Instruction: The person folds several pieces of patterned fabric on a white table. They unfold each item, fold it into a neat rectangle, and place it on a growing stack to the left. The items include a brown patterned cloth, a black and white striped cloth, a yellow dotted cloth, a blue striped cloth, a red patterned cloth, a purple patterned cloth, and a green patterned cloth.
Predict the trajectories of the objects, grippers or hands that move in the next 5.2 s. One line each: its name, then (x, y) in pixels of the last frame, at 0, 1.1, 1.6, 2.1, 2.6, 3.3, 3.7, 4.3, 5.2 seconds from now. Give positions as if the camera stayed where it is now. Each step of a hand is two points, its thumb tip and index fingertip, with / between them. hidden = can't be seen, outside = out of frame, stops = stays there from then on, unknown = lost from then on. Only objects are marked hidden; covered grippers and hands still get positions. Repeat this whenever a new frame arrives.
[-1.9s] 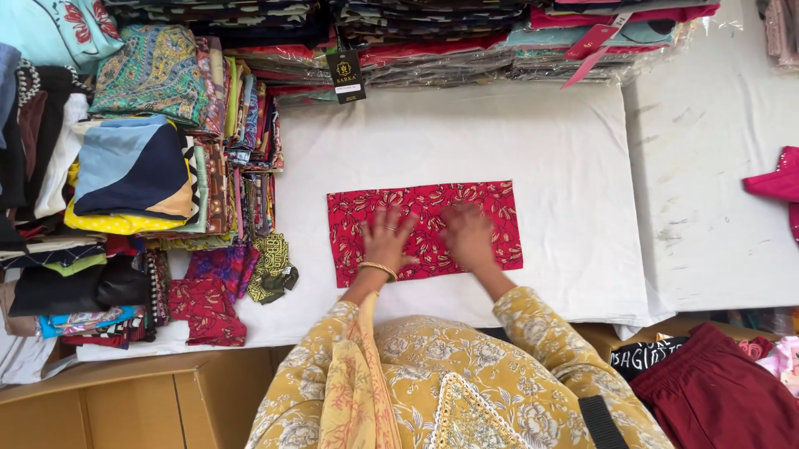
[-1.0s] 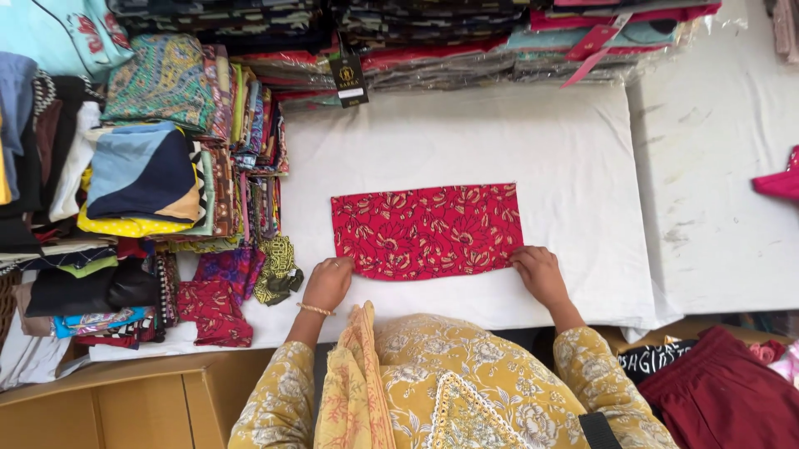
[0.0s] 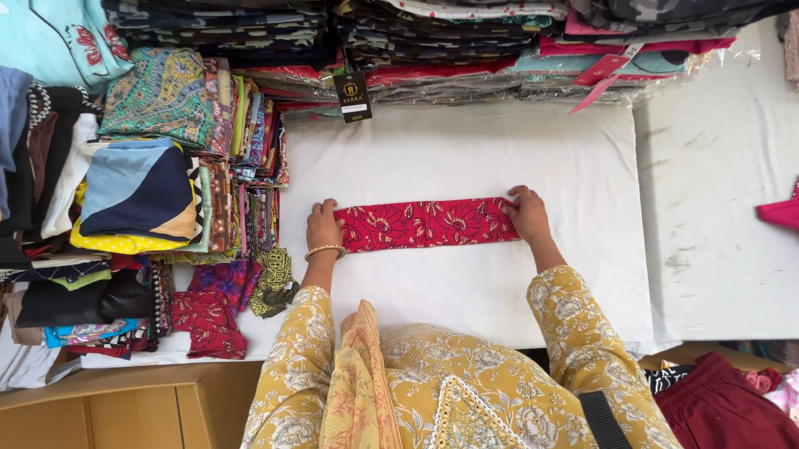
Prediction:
red floral cloth: (426, 223) (432, 244) (438, 242) (423, 244) (416, 245) (423, 253) (434, 253) (413, 243) (423, 242)
left hand: (341, 221)/(334, 206) (407, 256)/(405, 225) (388, 249)/(375, 219) (323, 247)/(333, 234) (385, 258)/(384, 239) (399, 272)/(395, 239) (399, 277)/(405, 245) (380, 253)/(382, 237) (414, 270)/(418, 248)
right hand: (506, 205)/(512, 192) (421, 252)/(426, 222) (509, 232)/(518, 210) (466, 236)/(473, 234) (426, 241)/(426, 241) (433, 257)/(446, 232) (452, 257)/(465, 251) (388, 254)/(399, 244) (454, 258)/(460, 249)

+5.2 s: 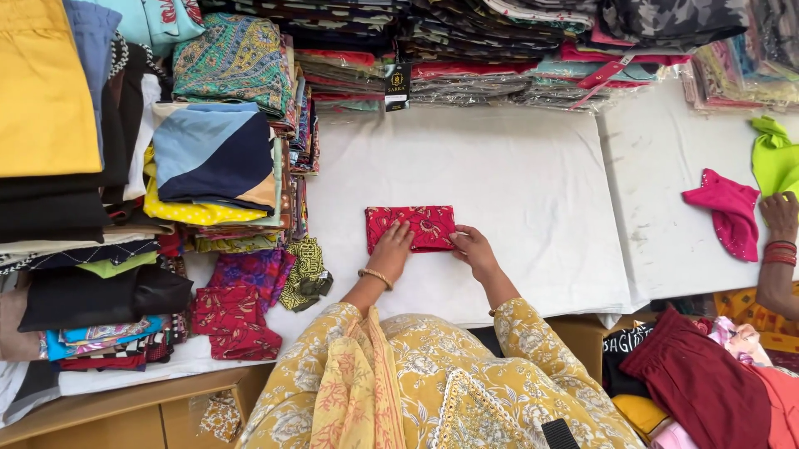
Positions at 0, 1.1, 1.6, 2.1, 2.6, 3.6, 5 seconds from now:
red floral cloth: (411, 227) (388, 225) (396, 222) (215, 132) stops
purple and pink patterned cloth: (252, 272) (252, 272) (252, 272) (252, 272) (252, 272) (268, 253) (418, 199)
left hand: (411, 252)/(413, 230) (382, 236)/(362, 219) (383, 227)/(370, 215) (189, 144)/(152, 91) (272, 152)/(232, 111) (264, 248)/(256, 247) (422, 253)/(421, 235)
right hand: (452, 236)/(454, 228) (397, 231)/(383, 220) (439, 258)/(445, 227) (438, 253)/(445, 224) (437, 252)/(444, 223) (434, 256)/(439, 224) (439, 221)/(438, 204)

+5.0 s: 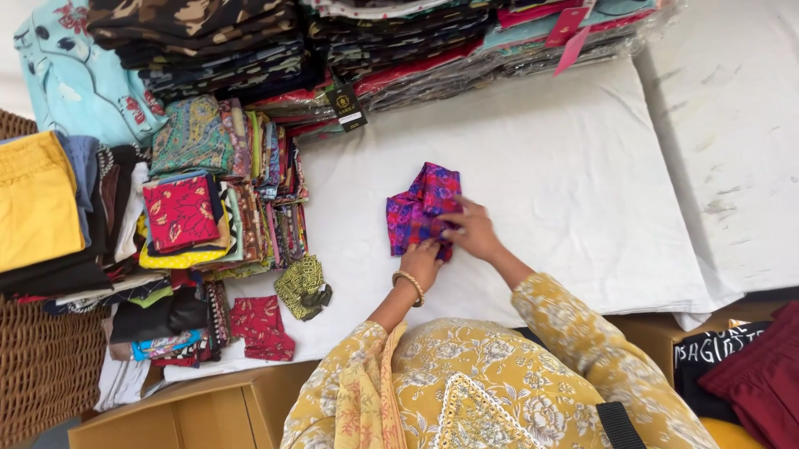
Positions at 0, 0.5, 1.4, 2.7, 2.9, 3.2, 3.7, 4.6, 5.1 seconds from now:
purple and pink patterned cloth: (423, 212) (454, 213) (488, 226) (468, 134) (473, 146) (459, 201) (452, 238) (442, 179) (442, 159)
left hand: (440, 265)/(439, 246) (326, 228)/(320, 217) (452, 282)/(447, 253) (346, 137)/(340, 119) (341, 191)/(341, 171) (374, 292)/(379, 273) (387, 320)/(391, 314) (349, 132)/(342, 121) (334, 208)/(337, 199)
right hand: (446, 232)/(442, 215) (582, 219)/(586, 208) (530, 202)/(531, 188) (624, 51)/(621, 31) (633, 127)/(629, 112) (602, 247)/(589, 237) (555, 303)/(546, 296) (559, 104)/(567, 87) (611, 169)/(618, 161)

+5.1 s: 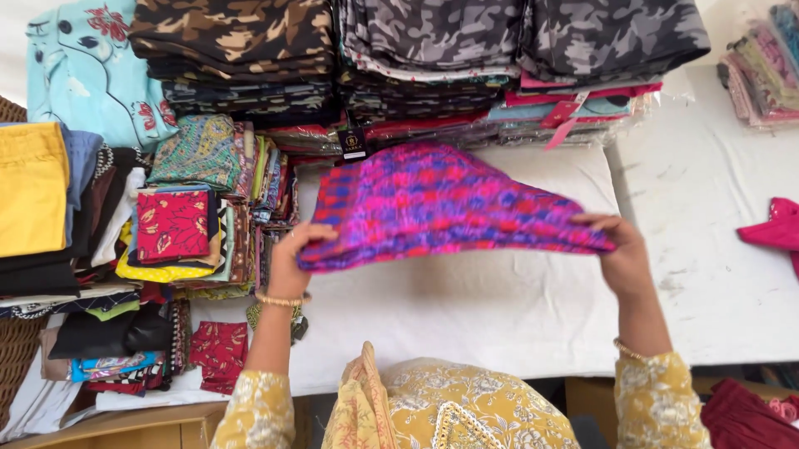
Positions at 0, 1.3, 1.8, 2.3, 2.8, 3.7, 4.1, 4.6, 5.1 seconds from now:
purple and pink patterned cloth: (437, 210) (423, 254) (421, 255) (431, 271) (434, 263) (440, 261) (438, 264) (431, 273) (451, 272)
left hand: (326, 244)/(332, 235) (359, 245)/(346, 225) (342, 276)/(317, 258) (343, 306)/(329, 300) (335, 259)/(341, 250) (342, 264)/(355, 253) (349, 278)/(354, 270) (417, 278)/(411, 252) (378, 273)/(368, 247)
right hand: (586, 237)/(593, 231) (494, 229)/(502, 212) (511, 264)/(525, 241) (542, 300)/(551, 291) (536, 246)/(530, 240) (518, 262)/(516, 251) (540, 278)/(525, 269) (437, 272)/(442, 245) (540, 274)/(558, 266)

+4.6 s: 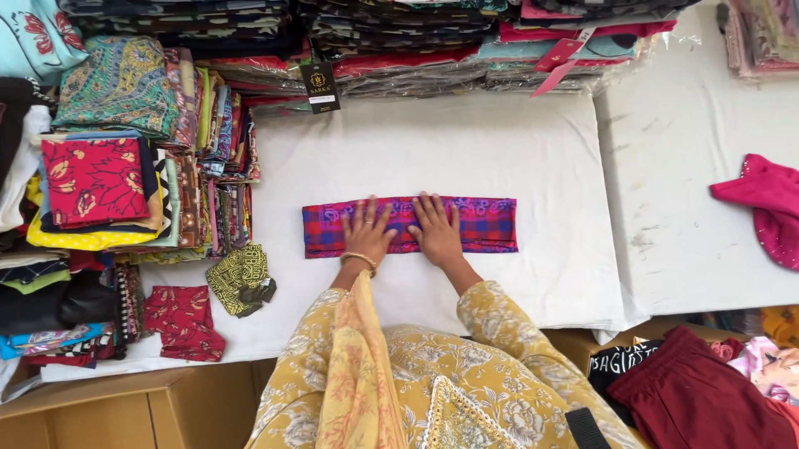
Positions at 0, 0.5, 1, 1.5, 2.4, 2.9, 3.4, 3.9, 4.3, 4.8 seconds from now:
purple and pink patterned cloth: (409, 226) (428, 225) (370, 228) (374, 229) (361, 234) (376, 234) (172, 81) (132, 61) (135, 66) (96, 75)
left hand: (395, 231)/(388, 203) (353, 226)/(340, 199) (329, 249)/(315, 228) (368, 249)/(364, 218) (349, 271)/(353, 258) (382, 239)/(374, 227) (181, 99)/(154, 73) (120, 67)/(89, 54) (181, 75)/(137, 32) (231, 211)/(244, 179)
right hand: (416, 225)/(421, 196) (519, 224)/(536, 217) (370, 220)/(379, 210) (426, 219)/(438, 211) (381, 220)/(384, 213) (415, 244)/(416, 221) (428, 274)/(422, 226) (425, 276)/(418, 226) stops

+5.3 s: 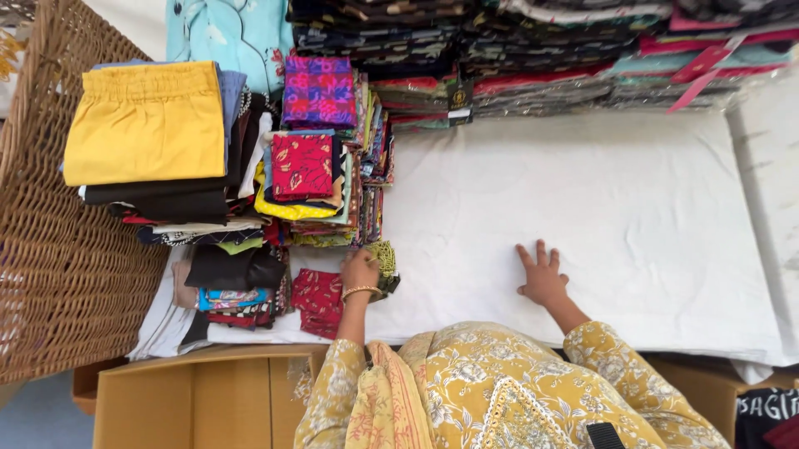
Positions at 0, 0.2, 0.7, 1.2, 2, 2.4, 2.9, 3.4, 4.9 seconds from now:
green patterned cloth: (380, 268) (458, 276) (490, 235) (487, 242) (495, 236) (516, 230) (499, 204) (530, 220) (515, 210)
left hand: (378, 259)/(372, 255) (449, 261)/(440, 256) (426, 242)/(424, 233) (487, 277)/(498, 262) (477, 234)/(481, 236) (438, 221)/(453, 215) (496, 183)/(487, 184) (436, 247)/(447, 231) (408, 280)/(412, 274)
right hand: (520, 291)/(518, 242) (489, 293)/(493, 244) (544, 257)/(545, 247) (524, 266)/(532, 259) (532, 246)/(529, 240) (626, 192)/(625, 187) (531, 200)/(544, 142) (663, 178)/(667, 173) (638, 295)/(633, 290)

